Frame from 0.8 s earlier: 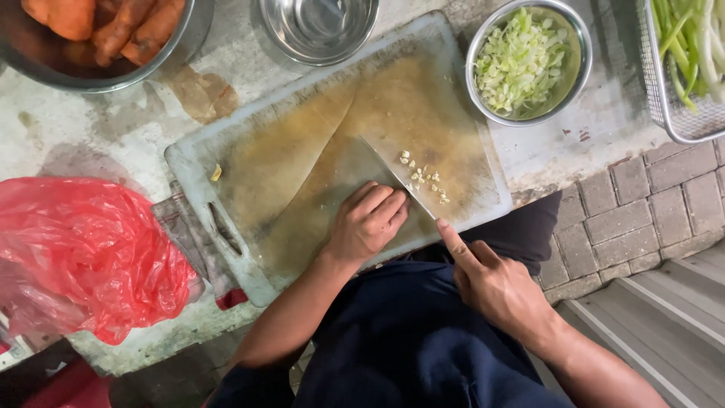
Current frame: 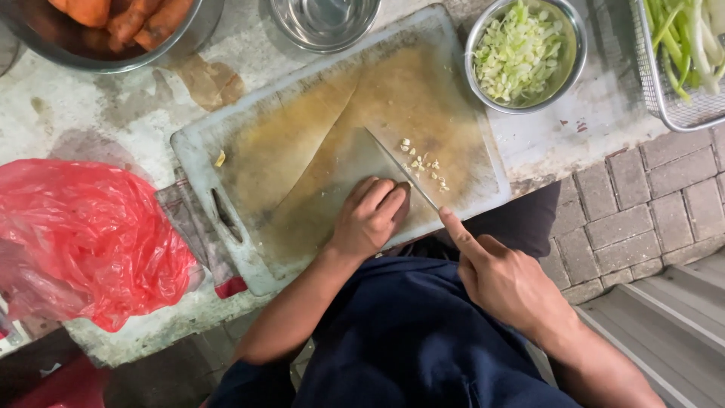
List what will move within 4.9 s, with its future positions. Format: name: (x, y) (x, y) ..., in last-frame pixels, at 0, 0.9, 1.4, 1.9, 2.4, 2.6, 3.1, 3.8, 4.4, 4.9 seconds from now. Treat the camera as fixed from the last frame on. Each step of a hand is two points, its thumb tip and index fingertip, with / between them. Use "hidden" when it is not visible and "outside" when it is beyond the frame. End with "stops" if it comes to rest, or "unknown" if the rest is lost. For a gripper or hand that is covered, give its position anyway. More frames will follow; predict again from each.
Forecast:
kitchen knife: (415, 182) (384, 145) (415, 184) (394, 163) (396, 159) (406, 173) (402, 168) (409, 174) (405, 174) (383, 144)
left hand: (405, 192)/(398, 201) (406, 191)/(404, 195) (403, 183)/(400, 191) (405, 185)/(401, 193) (406, 189)/(405, 190) (403, 183)/(402, 192) (400, 180)/(400, 191) (400, 181)/(401, 194) (396, 179)/(398, 189) (400, 188)/(402, 188)
right hand: (469, 262)/(444, 209) (435, 210)/(410, 162) (469, 260)/(445, 205) (440, 238)/(421, 189) (447, 230)/(422, 175) (459, 249)/(435, 195) (451, 240)/(431, 191) (461, 249)/(438, 195) (449, 249)/(433, 197) (435, 220)/(411, 163)

